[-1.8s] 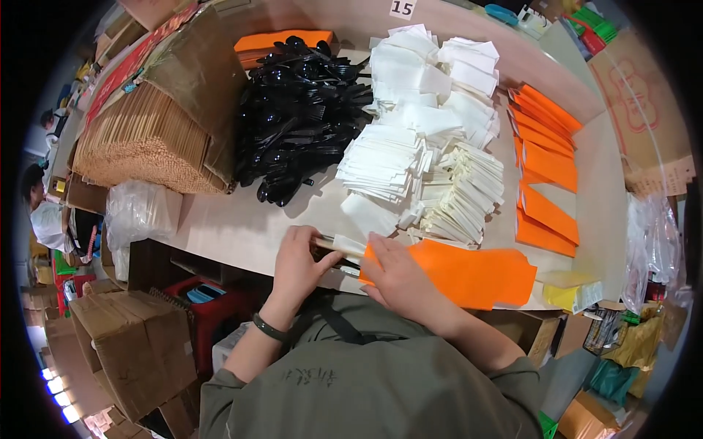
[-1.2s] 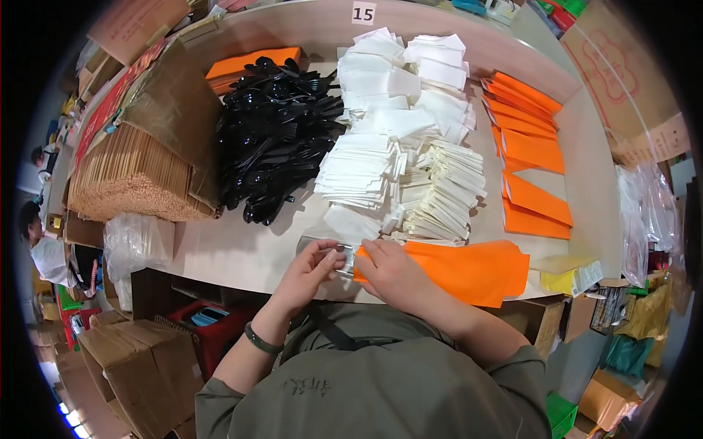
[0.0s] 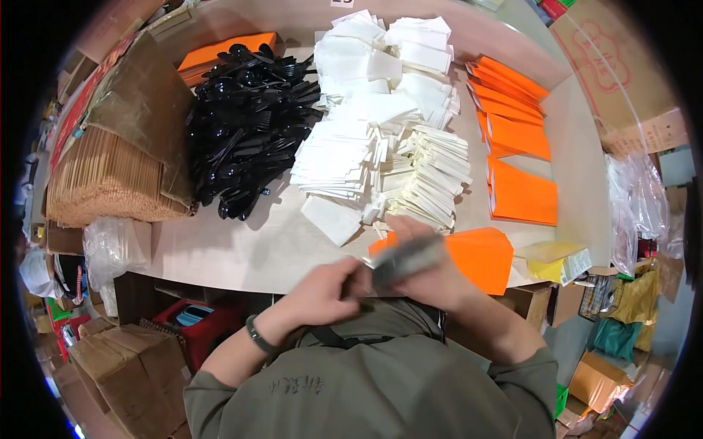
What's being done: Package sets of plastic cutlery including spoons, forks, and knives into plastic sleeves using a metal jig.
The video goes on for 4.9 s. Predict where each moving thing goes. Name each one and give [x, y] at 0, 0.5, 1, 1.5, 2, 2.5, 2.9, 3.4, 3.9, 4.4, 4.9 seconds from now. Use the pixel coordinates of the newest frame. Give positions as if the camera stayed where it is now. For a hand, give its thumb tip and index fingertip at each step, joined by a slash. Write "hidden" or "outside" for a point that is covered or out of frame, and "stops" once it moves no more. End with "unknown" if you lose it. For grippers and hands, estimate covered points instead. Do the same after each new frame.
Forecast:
metal jig: [400, 263] [336, 272] [310, 268] stops
orange sleeve: [456, 259] [436, 252] [429, 256] stops
stack of white napkins: [332, 160] [332, 160] [347, 156] [341, 189] [331, 176] stops
white folded napkin: hidden hidden hidden hidden hidden [312, 222] [302, 267] [322, 249] stops
black plastic spoon: hidden hidden hidden hidden hidden [227, 148] [291, 190] [326, 259] [308, 254] stops
pair of wooden chopsticks: hidden hidden hidden hidden hidden hidden hidden hidden hidden [257, 248] [304, 239]
left hand: [353, 307]/[363, 280] [315, 296]/[318, 254] [327, 185]/[351, 128] [325, 227]/[348, 186] [279, 175]/[274, 145] [218, 150]/[213, 146] [271, 209]/[270, 198] [307, 260]/[306, 253] [108, 167]/[108, 166] [217, 266]/[219, 263] [251, 252]/[255, 248]
right hand: [380, 275]/[389, 245] [360, 262]/[366, 261] [421, 208]/[433, 199] [435, 190]/[437, 181] [362, 165]/[374, 164] [331, 222]/[335, 217] [314, 275]/[312, 268] [349, 282]/[336, 267] [346, 285]/[331, 271] [359, 274]/[340, 261] [360, 270]/[343, 252]

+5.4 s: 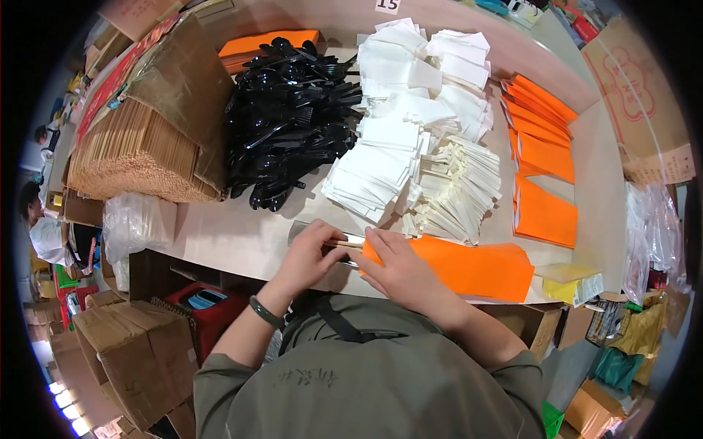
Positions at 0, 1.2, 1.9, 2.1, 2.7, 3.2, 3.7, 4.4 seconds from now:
metal jig: [343, 247] [429, 292] [355, 264] [342, 261] stops
orange sleeve: [453, 267] [547, 207] stops
orange sleeve: hidden [478, 268] [449, 269] stops
white folded napkin: hidden hidden hidden hidden [421, 129] [410, 166] [327, 249] [346, 252]
left hand: [345, 252]/[341, 240] [386, 315]/[400, 292] [349, 278]/[352, 236] [328, 255]/[326, 225] [286, 252]/[285, 240] [283, 189]/[283, 175] [298, 187]/[294, 176] [287, 198]/[284, 190]
right hand: [367, 277]/[358, 255] [410, 284]/[415, 256] [446, 209]/[457, 210] [461, 206]/[465, 210] [436, 143]/[437, 142] [439, 160]/[441, 161] [346, 262]/[347, 260] [372, 263]/[371, 246]

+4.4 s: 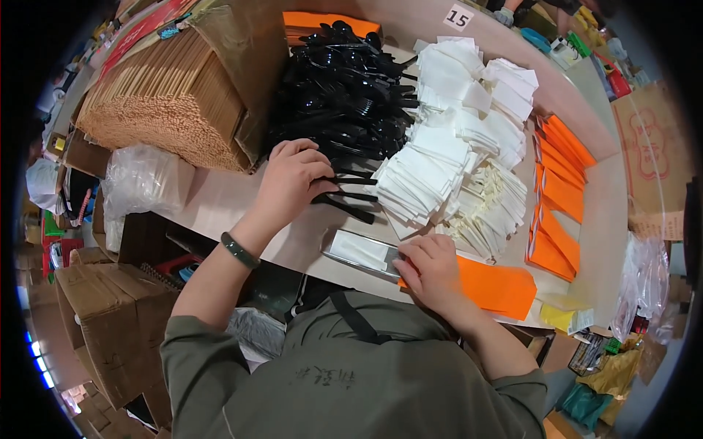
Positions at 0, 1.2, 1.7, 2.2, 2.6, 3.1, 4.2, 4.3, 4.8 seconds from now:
metal jig: [365, 255] [365, 255] [365, 255] [365, 255] [365, 255] [365, 255] [444, 268] [406, 247] [389, 272]
orange sleeve: [478, 284] [478, 284] [478, 284] [478, 284] [478, 284] [478, 286] [561, 238] stops
orange sleeve: hidden hidden hidden hidden hidden hidden [497, 290] [483, 287] [465, 284]
black plastic spoon: [341, 180] [380, 264] [396, 265] [396, 265] [396, 265] [415, 268] hidden hidden hidden
pair of wooden chopsticks: hidden hidden hidden [155, 97] [353, 247] [377, 247] hidden hidden hidden
left hand: [326, 184]/[326, 176] [358, 267]/[358, 261] [183, 80]/[175, 74] [136, 163]/[143, 158] [302, 236]/[304, 231] [375, 254]/[365, 235] [385, 304]/[391, 271] [353, 285]/[355, 251] [348, 276]/[367, 240]
right hand: [400, 266]/[404, 249] [397, 290]/[394, 266] [387, 292]/[379, 274] [407, 287]/[401, 266] [408, 290]/[397, 274] [400, 289]/[408, 267] [431, 281]/[446, 271] [426, 275]/[444, 279] [419, 260]/[424, 260]

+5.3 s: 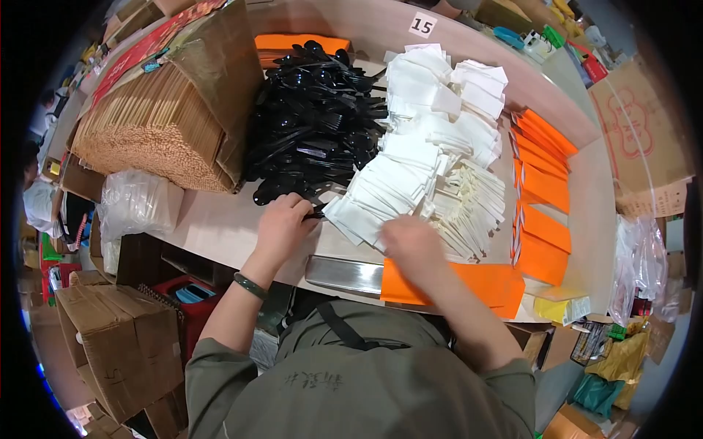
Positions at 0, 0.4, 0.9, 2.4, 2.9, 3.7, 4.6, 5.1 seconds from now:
metal jig: [349, 275] [349, 275] [349, 275] [349, 275] [349, 275] [462, 306] [346, 269] [346, 269]
orange sleeve: [453, 288] [453, 288] [453, 288] [453, 288] [460, 282] [544, 251] stops
orange sleeve: hidden hidden hidden hidden hidden [482, 281] [459, 285] [459, 285]
white folded napkin: [357, 223] [349, 240] [349, 262] [349, 262] hidden hidden hidden hidden
black plastic spoon: [311, 214] [283, 231] [323, 249] [347, 270] hidden hidden hidden hidden
black plastic spoon: hidden hidden hidden hidden hidden hidden [297, 212] [314, 212]
left hand: [312, 223]/[308, 216] [288, 237]/[280, 231] [314, 259]/[313, 250] [282, 250]/[285, 248] [377, 262]/[375, 258] [405, 325]/[412, 310] [320, 256]/[320, 231] [306, 226]/[306, 217]
right hand: [396, 233]/[396, 232] [366, 245]/[369, 244] [359, 274]/[365, 268] [391, 293]/[377, 277] [377, 287]/[376, 263] [423, 289]/[419, 277] [461, 240]/[466, 241] [372, 241]/[376, 241]

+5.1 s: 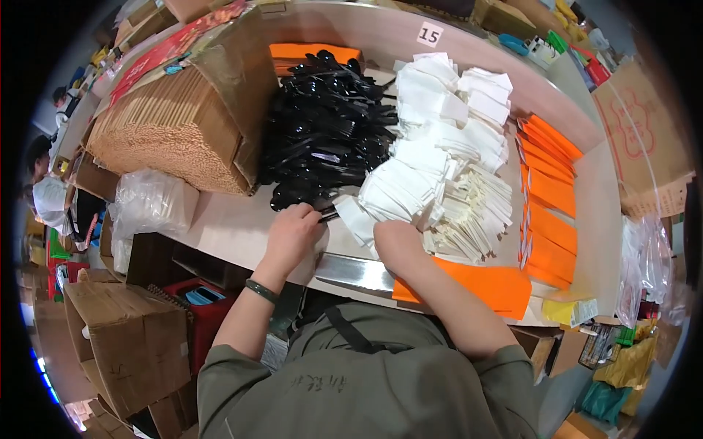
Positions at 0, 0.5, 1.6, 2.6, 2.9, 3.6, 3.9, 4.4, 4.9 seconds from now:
metal jig: [358, 273] [358, 273] [358, 273] [358, 273] [358, 273] [386, 277] [443, 298] [384, 278] [370, 268]
orange sleeve: [467, 288] [467, 288] [467, 288] [467, 288] [467, 288] [495, 282] [553, 238] stops
orange sleeve: hidden hidden hidden hidden hidden hidden [493, 286] [484, 290] [467, 287]
white folded napkin: [360, 225] [352, 269] [364, 264] [364, 264] hidden hidden hidden hidden hidden
white folded napkin: [347, 211] [347, 211] [347, 211] [347, 211] [347, 211] [347, 211] [347, 211] [347, 211] [332, 232]
black plastic spoon: [326, 215] [322, 216] [352, 272] [352, 272] [352, 272] hidden hidden hidden hidden
pair of wooden chopsticks: hidden hidden hidden [320, 245] [364, 272] hidden hidden hidden hidden
left hand: [318, 229]/[318, 220] [317, 229]/[315, 221] [194, 137]/[198, 129] [262, 251]/[266, 249] [342, 269]/[337, 262] [362, 284]/[367, 258] [396, 328]/[408, 299] [348, 295]/[353, 264] [327, 232]/[320, 228]
right hand: [382, 245]/[386, 245] [372, 263]/[377, 261] [385, 295]/[375, 277] [396, 295]/[385, 281] [388, 301]/[377, 280] [423, 284]/[431, 280] [447, 302]/[454, 281] [423, 277]/[433, 281] [491, 234]/[497, 235]

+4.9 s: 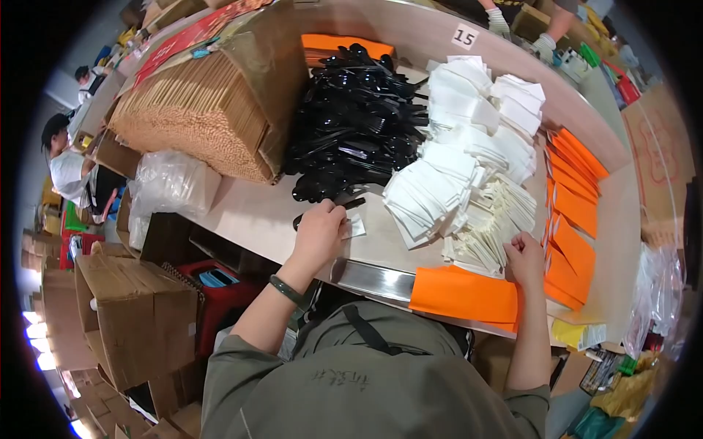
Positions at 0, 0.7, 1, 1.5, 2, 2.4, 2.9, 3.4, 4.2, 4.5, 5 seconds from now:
metal jig: [376, 281] [376, 281] [376, 281] [376, 281] [376, 281] [376, 281] [376, 281] [425, 267] [441, 245] [415, 272] [417, 260]
orange sleeve: [467, 294] [467, 294] [467, 294] [467, 294] [467, 294] [467, 294] [477, 300] [494, 295] [581, 247] stops
white folded napkin: [351, 226] [386, 264] [386, 264] [386, 264] [386, 264] [386, 264] [387, 252] hidden hidden hidden hidden
black plastic spoon: [338, 209] [343, 217] [348, 219] [377, 267] [370, 269] [370, 269] [377, 272] hidden hidden hidden hidden
pair of wooden chopsticks: hidden hidden hidden hidden hidden [303, 204] [379, 255] hidden hidden hidden hidden
left hand: [347, 226]/[340, 221] [332, 227]/[331, 217] [344, 228]/[343, 221] [362, 245]/[359, 241] [221, 96]/[219, 95] [259, 223]/[261, 221] [371, 257]/[356, 238] [394, 282]/[398, 248] [380, 281]/[380, 263] [354, 291]/[363, 260] [359, 282]/[362, 249]
right hand: [511, 244]/[516, 245] [499, 218]/[503, 213] [381, 277]/[385, 271] [402, 294]/[395, 281] [401, 301]/[395, 286] [421, 299]/[409, 281] [401, 297]/[405, 276] [409, 287]/[410, 270] [429, 291]/[446, 283] [436, 277]/[443, 282] [435, 268]/[440, 272]

